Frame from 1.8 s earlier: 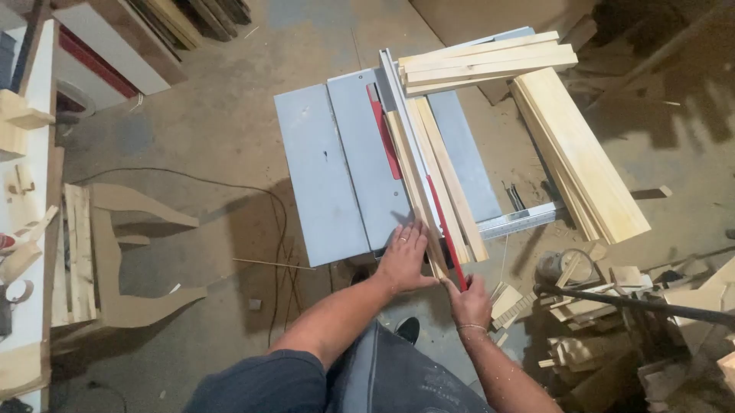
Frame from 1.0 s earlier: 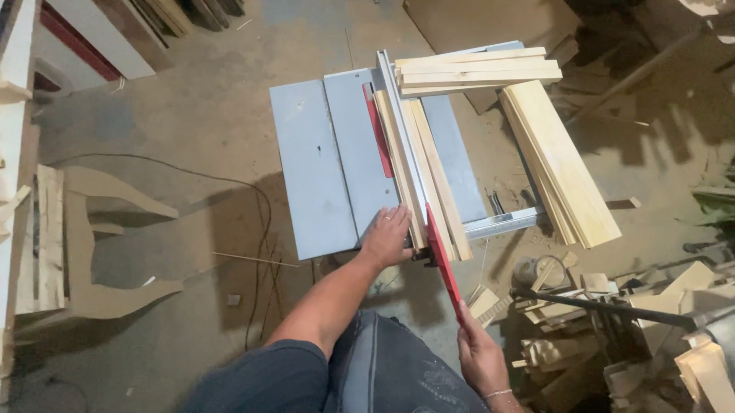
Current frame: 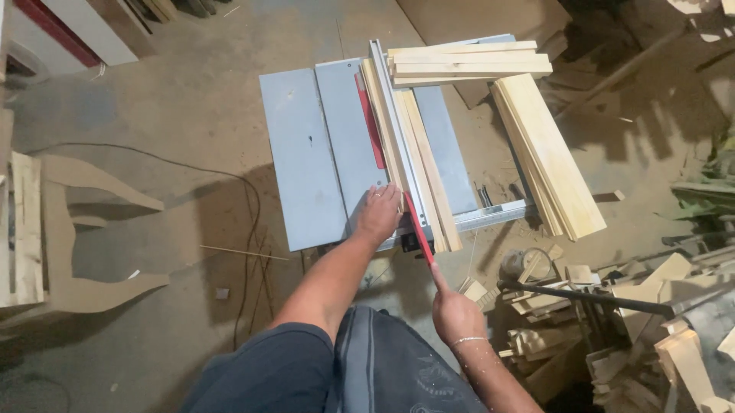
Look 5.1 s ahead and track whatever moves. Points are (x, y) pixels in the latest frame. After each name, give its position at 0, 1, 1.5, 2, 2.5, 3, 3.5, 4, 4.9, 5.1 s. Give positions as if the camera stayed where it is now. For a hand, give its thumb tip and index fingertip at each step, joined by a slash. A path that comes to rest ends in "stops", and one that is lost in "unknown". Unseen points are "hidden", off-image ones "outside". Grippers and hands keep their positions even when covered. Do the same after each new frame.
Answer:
red plastic push stick: (423, 241) (408, 202) (407, 189) (404, 183) (402, 173) (399, 165) (388, 129) (376, 89) (380, 228) (406, 246)
narrow pine strip: (384, 133) (372, 99) (372, 90) (372, 89) (368, 80) (365, 70) (362, 52) (351, 38) (342, 205) (354, 221)
thin wood sliver: hidden hidden hidden hidden hidden hidden hidden hidden (284, 159) (269, 170)
left hand: (400, 216)/(400, 188) (316, 117)/(313, 112) (360, 63)/(352, 60) (360, 50)/(358, 66) (355, 39)/(355, 58) (354, 36)/(347, 50) (362, 37)/(346, 40) (349, 32)/(350, 46) (341, 183)/(338, 191) (342, 155)/(342, 168)
right hand: (442, 294)/(434, 261) (423, 248)/(417, 215) (415, 236)/(417, 205) (412, 226)/(413, 200) (408, 213)/(411, 189) (406, 204)/(407, 180) (394, 161)/(395, 139) (384, 112)/(384, 97) (399, 212)/(398, 186) (437, 237)/(431, 219)

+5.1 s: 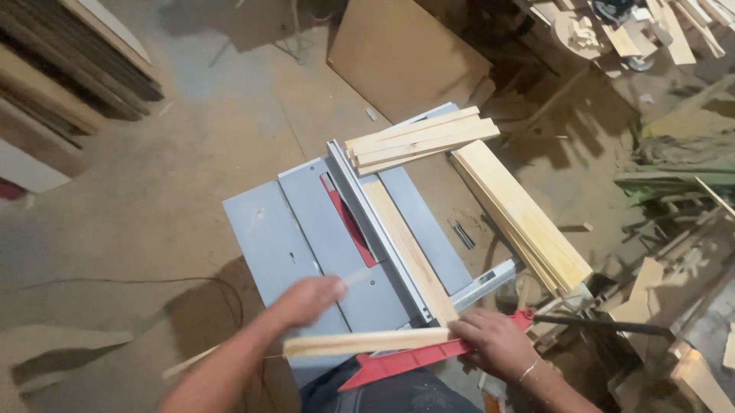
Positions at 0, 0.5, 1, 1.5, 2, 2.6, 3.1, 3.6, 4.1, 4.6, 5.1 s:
red plastic push stick: (427, 356) (452, 272) (467, 254) (451, 261) stops
narrow pine strip: (367, 342) (434, 240) (437, 261) (437, 261) (437, 261) (437, 261) hidden hidden hidden hidden hidden
thin wood sliver: (270, 325) (227, 324) hidden hidden hidden hidden hidden hidden hidden hidden hidden
wide pine board: (525, 213) (525, 213) (525, 213) (525, 213) (515, 226) (418, 349) (415, 339) (419, 342) (415, 332) (409, 325) (403, 317)
left hand: (343, 287)/(343, 294) (232, 318)/(233, 320) (345, 349)/(340, 342) (388, 366)/(385, 361) (422, 347)/(418, 343) (392, 318)/(393, 322) (392, 334)/(375, 303) (400, 342)/(375, 295) (394, 333)/(369, 287) (388, 325)/(364, 280) (383, 315)/(360, 272)
right hand: (458, 346)/(448, 330) (473, 293)/(472, 296) (487, 289)/(487, 278) (512, 259)/(534, 230) (539, 283)/(555, 267) outside outside outside outside outside outside/(459, 407)

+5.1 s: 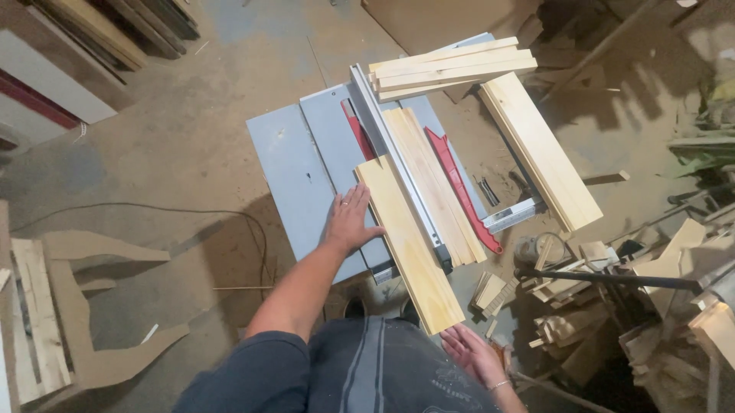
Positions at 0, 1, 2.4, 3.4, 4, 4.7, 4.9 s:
red plastic push stick: (461, 188) (461, 188) (461, 188) (461, 188) (455, 165) (456, 227) (444, 242)
wide pine board: (409, 243) (395, 217) (385, 186) (376, 168) (367, 153) (366, 142) (366, 136)
left hand: (386, 229)/(367, 187) (374, 214)/(367, 191) (409, 272)/(392, 228) (399, 246)/(388, 226) (389, 229)/(381, 210) (382, 219)/(376, 204) (381, 214)/(374, 198)
right hand: (462, 330)/(454, 324) (444, 296)/(436, 296) (426, 263)/(422, 264) (460, 218)/(457, 210) (476, 216)/(474, 195) (494, 267)/(481, 233) (485, 286)/(466, 251)

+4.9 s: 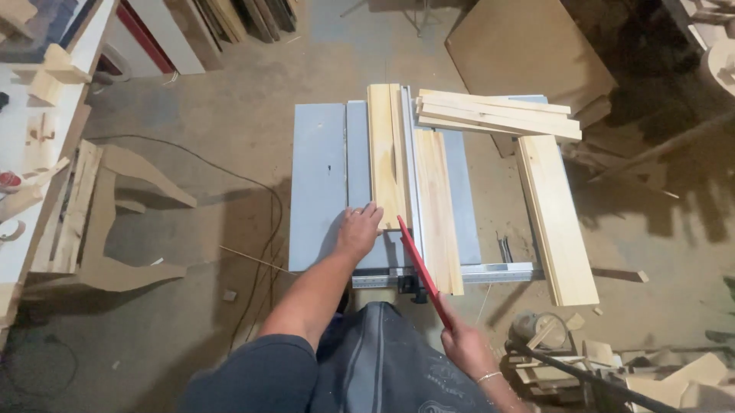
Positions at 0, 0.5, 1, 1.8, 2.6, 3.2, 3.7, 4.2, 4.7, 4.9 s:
red plastic push stick: (425, 275) (402, 236) (386, 213) (372, 189) (361, 167) (362, 147) (360, 122) (378, 93) (385, 69) (415, 82)
wide pine board: (387, 156) (378, 139) (370, 127) (362, 115) (359, 103) (364, 90) (346, 90) (342, 140) stops
narrow pine strip: hidden hidden hidden hidden hidden (401, 111) (398, 89) (398, 76) (396, 79) (403, 66)
left hand: (380, 231)/(379, 215) (380, 225)/(379, 204) (381, 220)/(380, 197) (381, 209)/(382, 190) (381, 198)/(383, 180) (369, 167)/(368, 154) (358, 176)/(348, 161) (371, 142)/(363, 139) (398, 99)/(395, 101) (401, 89)/(398, 87)
right hand: (448, 330)/(443, 291) (426, 310)/(424, 278) (412, 292)/(417, 262) (406, 270)/(413, 243) (401, 249)/(403, 223) (401, 227)/(402, 201) (400, 196)/(401, 170) (402, 177)/(406, 151) (396, 167)/(406, 147) (414, 183)/(425, 182)

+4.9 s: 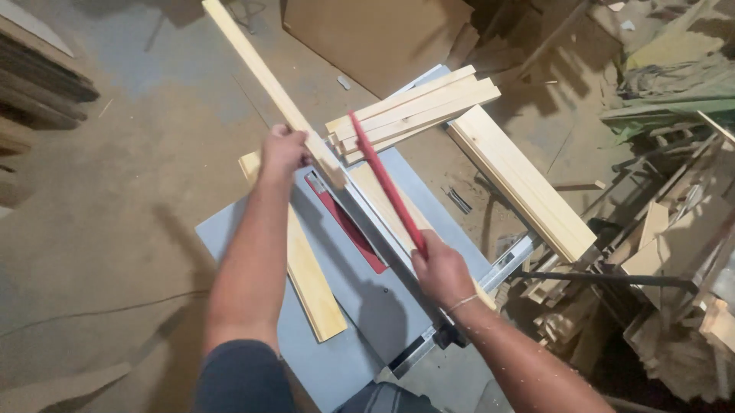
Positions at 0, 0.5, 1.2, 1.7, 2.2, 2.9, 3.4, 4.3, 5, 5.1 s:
red plastic push stick: (388, 186) (435, 263) (445, 340) (467, 370) (485, 362) (528, 382) (522, 378) (519, 366) (509, 353) (508, 352)
wide pine board: (299, 252) (299, 252) (418, 379) (454, 396) (478, 378) (492, 384) (484, 374) (474, 365) (457, 350) (453, 347)
narrow pine strip: (273, 92) (410, 216) (410, 216) (410, 216) (410, 216) hidden hidden hidden hidden hidden
left hand: (304, 134)/(298, 132) (422, 287)/(414, 283) (448, 387)/(385, 369) (425, 376)/(429, 392) (454, 365)/(440, 360) (457, 364)/(423, 317) (451, 356)/(418, 310) (443, 347)/(411, 302) (425, 328)/(402, 293) (422, 325)/(401, 292)
right hand: (410, 254)/(415, 240) (462, 307)/(466, 278) (470, 387)/(461, 369) outside/(487, 408) outside/(499, 402) outside outside (522, 406)/(505, 396) (511, 393)/(494, 380) (508, 391)/(492, 377)

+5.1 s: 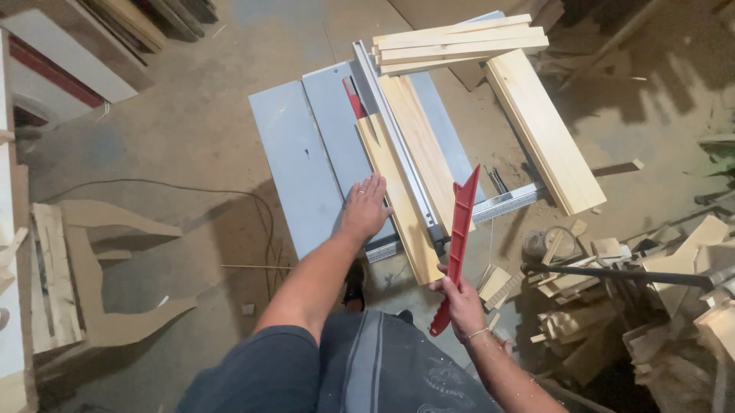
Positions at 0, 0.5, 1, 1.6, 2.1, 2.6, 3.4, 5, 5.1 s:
red plastic push stick: (458, 247) (450, 233) (448, 223) (442, 210) (434, 199) (420, 191) (427, 234) (418, 206) (419, 205)
wide pine board: (399, 198) (393, 188) (391, 180) (388, 172) (384, 160) (377, 146) (371, 136) (367, 117) (367, 115)
left hand: (392, 208)/(383, 177) (388, 201)/(379, 173) (409, 249)/(390, 198) (415, 260)/(394, 202) (415, 245)/(395, 202) (404, 232)/(393, 200) (397, 218)/(388, 186) (392, 195)/(383, 175) (391, 193)/(383, 171)
right hand: (446, 275)/(438, 267) (439, 262)/(434, 253) (437, 251)/(433, 243) (432, 240)/(428, 233) (425, 229)/(421, 219) (411, 216)/(407, 206) (456, 301)/(447, 263) (434, 261)/(437, 226) (446, 260)/(435, 229)

